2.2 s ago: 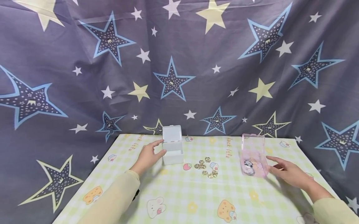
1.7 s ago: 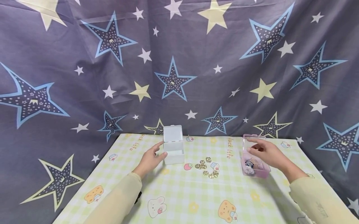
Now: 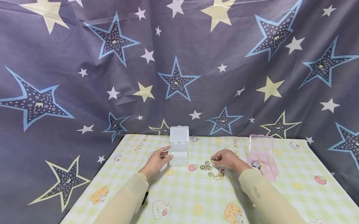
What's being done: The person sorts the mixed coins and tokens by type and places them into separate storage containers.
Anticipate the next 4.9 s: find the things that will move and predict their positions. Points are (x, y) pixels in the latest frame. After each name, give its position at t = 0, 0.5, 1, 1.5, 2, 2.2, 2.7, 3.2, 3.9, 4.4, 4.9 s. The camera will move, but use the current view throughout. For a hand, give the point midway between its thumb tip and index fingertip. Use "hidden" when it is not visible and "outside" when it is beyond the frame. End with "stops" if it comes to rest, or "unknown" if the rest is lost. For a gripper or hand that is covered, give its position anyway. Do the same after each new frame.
gold coin: (214, 161) (214, 162) (216, 161) (211, 151) (190, 151) (188, 152) (188, 153) hidden hidden hidden hidden
right hand: (207, 161) (208, 162) (211, 159) (207, 149) (187, 148) (185, 150) (184, 150) (186, 149) (207, 150) (207, 157) (207, 160)

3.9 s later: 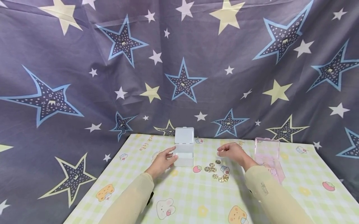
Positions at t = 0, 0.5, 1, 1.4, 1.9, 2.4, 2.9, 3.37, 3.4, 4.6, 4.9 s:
gold coin: (218, 162) (218, 162) (217, 162) (217, 162) (218, 162) (219, 163) (219, 163) (217, 158) (216, 158) (201, 142) (194, 146)
right hand: (212, 151) (211, 159) (212, 161) (212, 162) (213, 163) (214, 163) (215, 161) (214, 156) (213, 155) (198, 140) (191, 144)

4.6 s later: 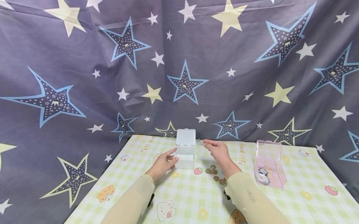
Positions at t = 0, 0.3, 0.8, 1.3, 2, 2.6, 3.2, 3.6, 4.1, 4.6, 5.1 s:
gold coin: (203, 144) (195, 148) (190, 151) hidden hidden hidden hidden hidden hidden hidden hidden
right hand: (200, 142) (193, 145) (187, 149) (187, 149) (187, 149) (187, 148) (195, 149) (199, 160) (203, 170) stops

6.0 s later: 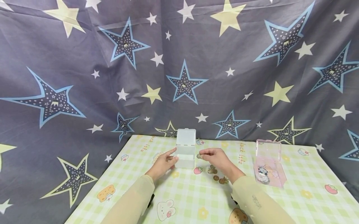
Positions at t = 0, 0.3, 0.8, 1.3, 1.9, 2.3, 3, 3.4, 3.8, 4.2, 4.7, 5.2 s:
right hand: (196, 154) (192, 153) (191, 154) (190, 153) (191, 154) (197, 154) (206, 165) (205, 168) (204, 171) (204, 172) (204, 171) (204, 166)

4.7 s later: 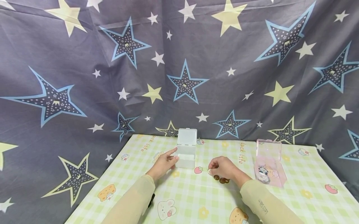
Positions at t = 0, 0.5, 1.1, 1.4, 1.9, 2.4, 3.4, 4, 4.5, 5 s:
gold coin: (210, 171) (209, 169) (205, 162) (203, 160) (198, 157) (196, 156) (194, 157) hidden hidden hidden
right hand: (205, 171) (204, 166) (201, 158) (200, 156) (194, 154) (192, 154) (189, 153) (191, 152) (203, 154) (208, 164)

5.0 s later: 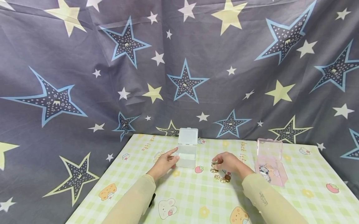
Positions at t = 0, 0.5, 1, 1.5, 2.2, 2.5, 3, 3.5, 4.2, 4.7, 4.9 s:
gold coin: (214, 166) (213, 166) (213, 166) (214, 166) (210, 160) (204, 156) (197, 155) (195, 156) hidden hidden hidden
right hand: (209, 163) (208, 164) (208, 165) (209, 166) (205, 156) (200, 152) (193, 152) stops

